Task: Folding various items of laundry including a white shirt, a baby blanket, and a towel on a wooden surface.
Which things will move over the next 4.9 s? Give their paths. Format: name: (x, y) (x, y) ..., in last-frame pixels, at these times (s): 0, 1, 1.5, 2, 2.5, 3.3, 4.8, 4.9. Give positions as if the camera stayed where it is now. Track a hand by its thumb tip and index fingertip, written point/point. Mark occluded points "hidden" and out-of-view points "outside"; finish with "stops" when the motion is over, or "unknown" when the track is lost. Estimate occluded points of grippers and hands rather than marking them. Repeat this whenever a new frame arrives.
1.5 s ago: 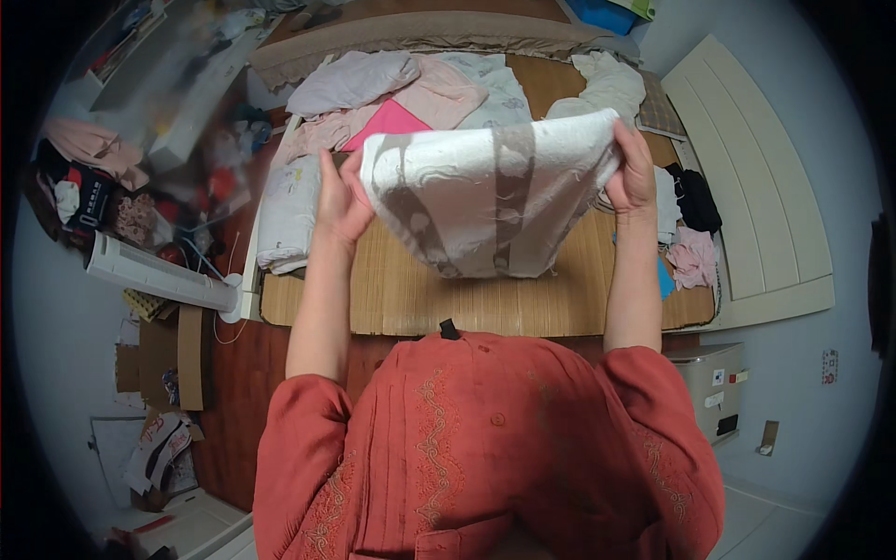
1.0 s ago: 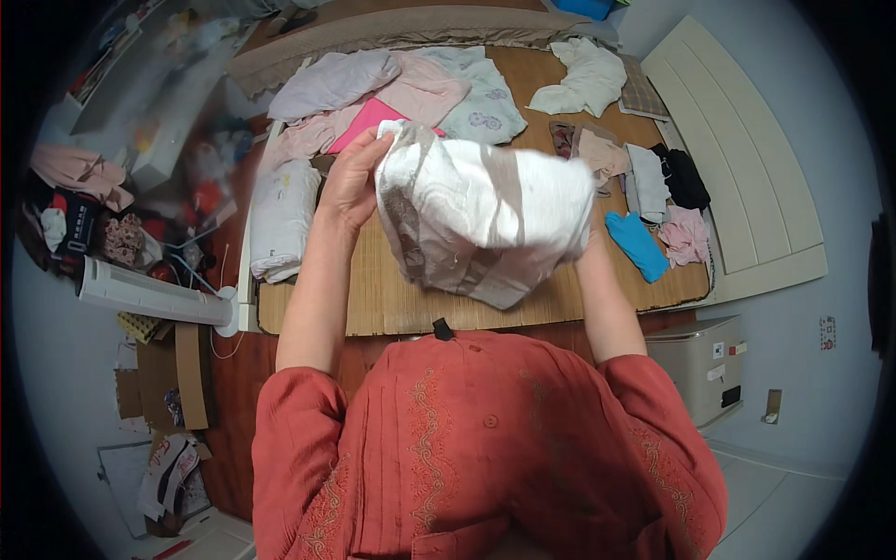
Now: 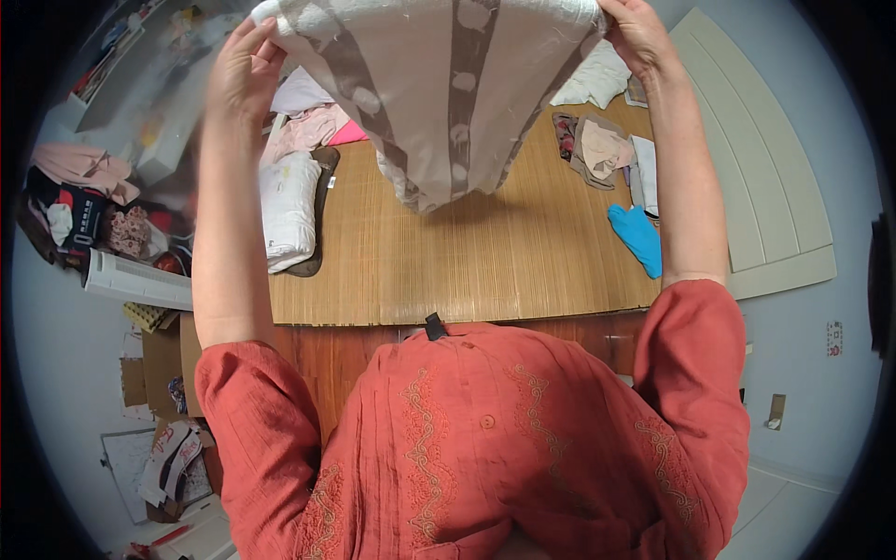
white towel with grey stripes: (437, 77) (469, 164) (466, 27) (460, 215) (461, 232) (459, 230) (457, 222) (460, 223)
left hand: (266, 21)/(266, 11) (355, 107)/(351, 104) outside (395, 290)/(401, 279) (406, 319)/(413, 315) (421, 296)/(427, 281) (401, 206)/(377, 192) (403, 225)/(379, 225)
right hand: outside (581, 72)/(578, 69) outside (535, 284)/(532, 276) (525, 309)/(522, 307) (504, 288)/(497, 277) (503, 209)/(514, 193) (503, 213)/(522, 203)

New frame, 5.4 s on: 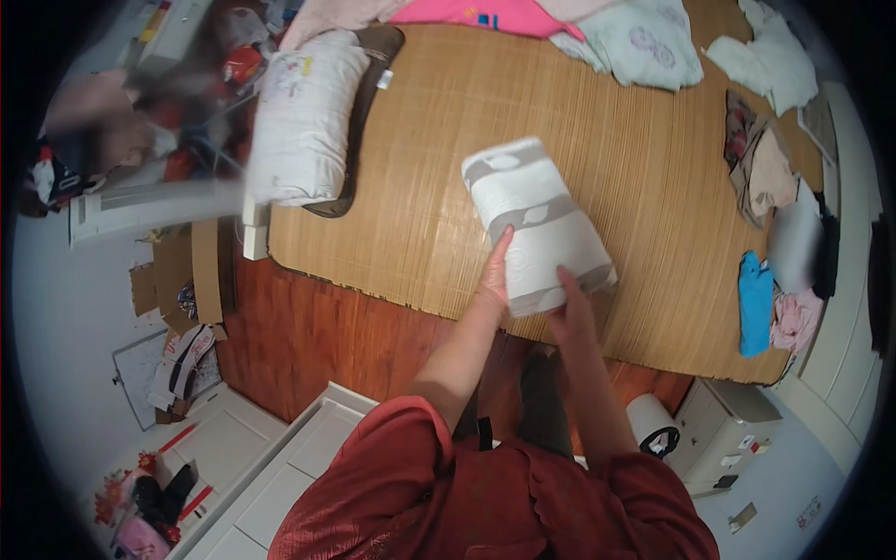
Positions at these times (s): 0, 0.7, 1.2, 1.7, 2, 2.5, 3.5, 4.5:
white towel with grey stripes: (536, 227) (288, 114) (297, 115) (285, 116) stops
pink quilted blanket with bright pink patch: (448, 11) (448, 11) (448, 11) (448, 11) (502, 25) (499, 38) (557, 97) (553, 85)
pale green floral quilt: (637, 42) (637, 42) (637, 42) (637, 42) (637, 42) (627, 54) (680, 41) (680, 41)
left hand: (512, 228)/(534, 230) (240, 133)/(224, 127) (354, 163)/(333, 133) (498, 176)/(476, 143) (496, 181)/(478, 150) (492, 183)/(476, 150) (527, 219)/(495, 188) (517, 101)/(481, 78)
right hand: (562, 271)/(562, 259) (289, 193)/(311, 177) (475, 153)/(474, 151) (620, 96)/(627, 80) (581, 41)/(588, 20) (539, 31)/(549, 39) (757, 277)/(744, 293) (735, 217)/(724, 231)

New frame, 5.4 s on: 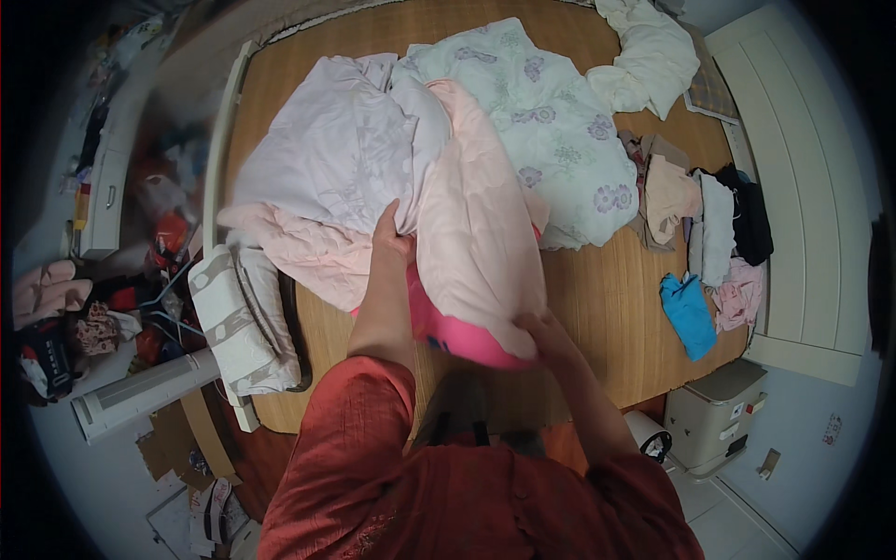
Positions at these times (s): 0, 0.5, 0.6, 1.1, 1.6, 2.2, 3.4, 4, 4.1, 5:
pink quilted blanket with bright pink patch: (462, 245) (469, 315) (455, 322) (493, 304) (603, 348) (565, 386) (494, 385) (494, 376) (501, 386) (587, 474)
lavender cloth: (343, 147) (341, 133) (262, 98) (325, 133) stops
left hand: (394, 198)/(405, 197) (254, 74)/(258, 61) (221, 18)/(222, 9) (468, 336)/(466, 303) (564, 446)/(569, 392) (483, 459)/(495, 434) (480, 445)/(487, 421) (458, 425)/(448, 401) (521, 448)/(532, 417) outside
right hand: (523, 320)/(514, 316) (575, 416)/(564, 407) (573, 416)/(560, 396) (610, 332)/(580, 319) (686, 373)/(664, 367) (669, 354)/(643, 338) (647, 407)/(644, 389) (594, 430)/(590, 419) (571, 451)/(572, 440) (828, 421)/(838, 398)

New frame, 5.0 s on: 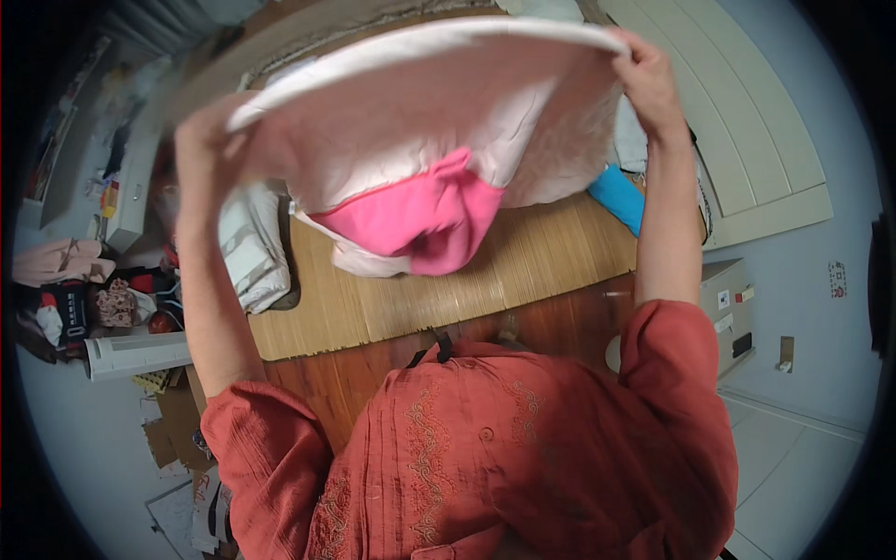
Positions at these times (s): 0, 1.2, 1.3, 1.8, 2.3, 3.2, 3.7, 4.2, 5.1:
pink quilted blanket with bright pink patch: (427, 147) (426, 212) (425, 207) (386, 176) (429, 240) (433, 244) (435, 251) (429, 257) (450, 190)
left hand: (248, 123)/(254, 94) (378, 163)/(382, 152) (375, 165)/(379, 150) (204, 245)/(228, 217) (318, 274)/(340, 273) (322, 334)/(337, 327) (331, 342)/(342, 341) (360, 344)/(354, 341) (302, 302)/(316, 300)
right hand: (613, 56)/(594, 37) (477, 296)/(497, 259) (468, 261)/(491, 231) (484, 55)/(470, 32) (509, 191)/(507, 177) (494, 246)/(490, 230) (503, 200)/(509, 177) (467, 213)/(473, 209) (675, 73)/(664, 75)

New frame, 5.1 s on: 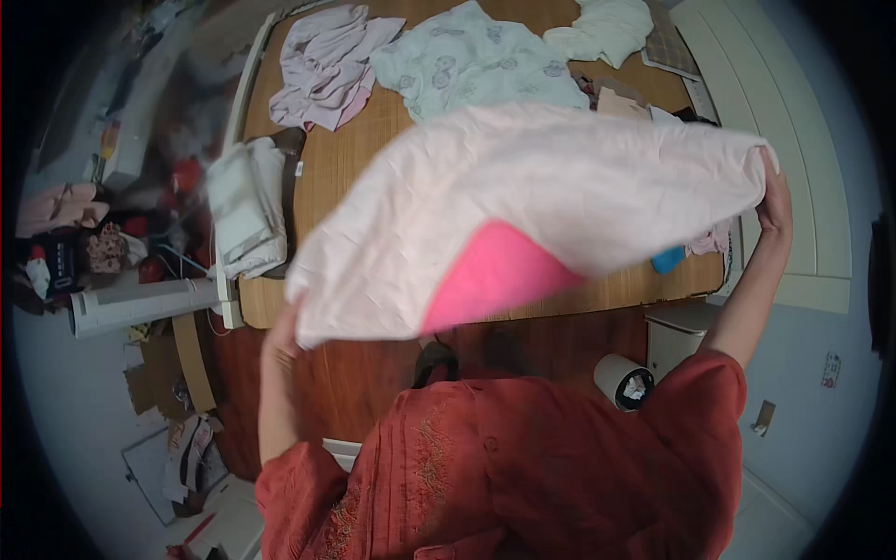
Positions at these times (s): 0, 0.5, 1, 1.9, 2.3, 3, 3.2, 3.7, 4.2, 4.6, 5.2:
pink quilted blanket with bright pink patch: (490, 203) (430, 181) (424, 208) (422, 209) (424, 198) (450, 170) (455, 183) (476, 275) (474, 279) (469, 279) (474, 233)
left hand: (301, 287)/(317, 283) (289, 334)/(307, 323) (290, 324)/(307, 321) (282, 313)/(294, 306) (295, 302)/(305, 301) (95, 211)/(108, 194) (132, 246)/(141, 232) (283, 357)/(285, 360) (301, 384)/(300, 385) (308, 403)/(311, 407) (170, 192)/(180, 188)
right hand: (763, 144)/(748, 139) outside (538, 242)/(545, 250) (543, 193)/(557, 196) (555, 207)/(549, 204) (833, 128)/(826, 126) (801, 176)/(795, 170) (674, 307)/(684, 305) (641, 367)/(637, 365) (641, 393)/(642, 391) (779, 175)/(776, 195)

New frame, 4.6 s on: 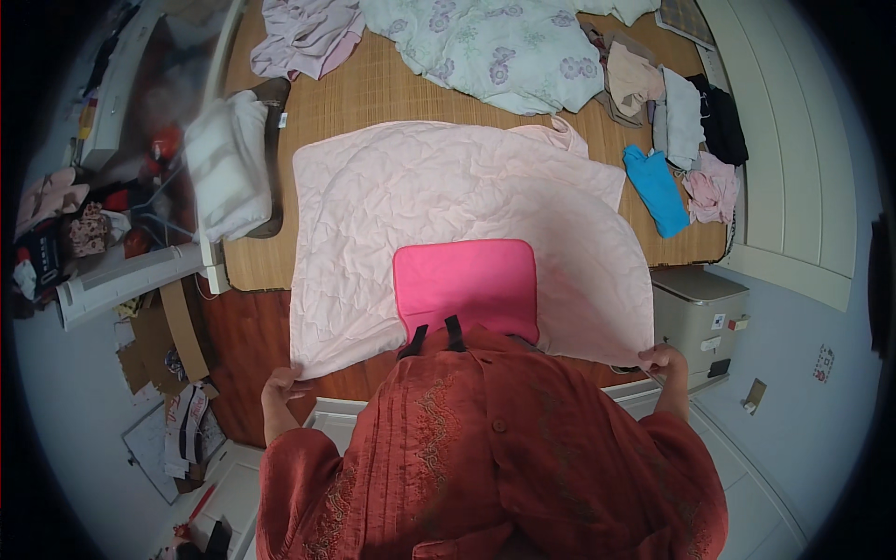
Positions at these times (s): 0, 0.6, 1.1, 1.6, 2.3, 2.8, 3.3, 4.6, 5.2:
pink quilted blanket with bright pink patch: (465, 231) (476, 185) (492, 128) (479, 179) (466, 185) (464, 189) (451, 172) (493, 185) (497, 181)
left hand: (299, 367)/(302, 371) (144, 162)/(154, 156) (183, 248)/(194, 248) (285, 257)/(285, 267) (270, 285)/(267, 294) (271, 295)/(270, 297) (354, 238)/(356, 238) (495, 170)/(502, 142) (522, 205)/(536, 187)
right hand: (639, 358)/(640, 356) (798, 161)/(792, 180) (763, 249)/(758, 268) (643, 236)/(656, 250) (653, 229)/(662, 243) (670, 277)/(668, 292) (419, 234)/(430, 234) (582, 173)/(585, 167) (566, 161)/(575, 167)

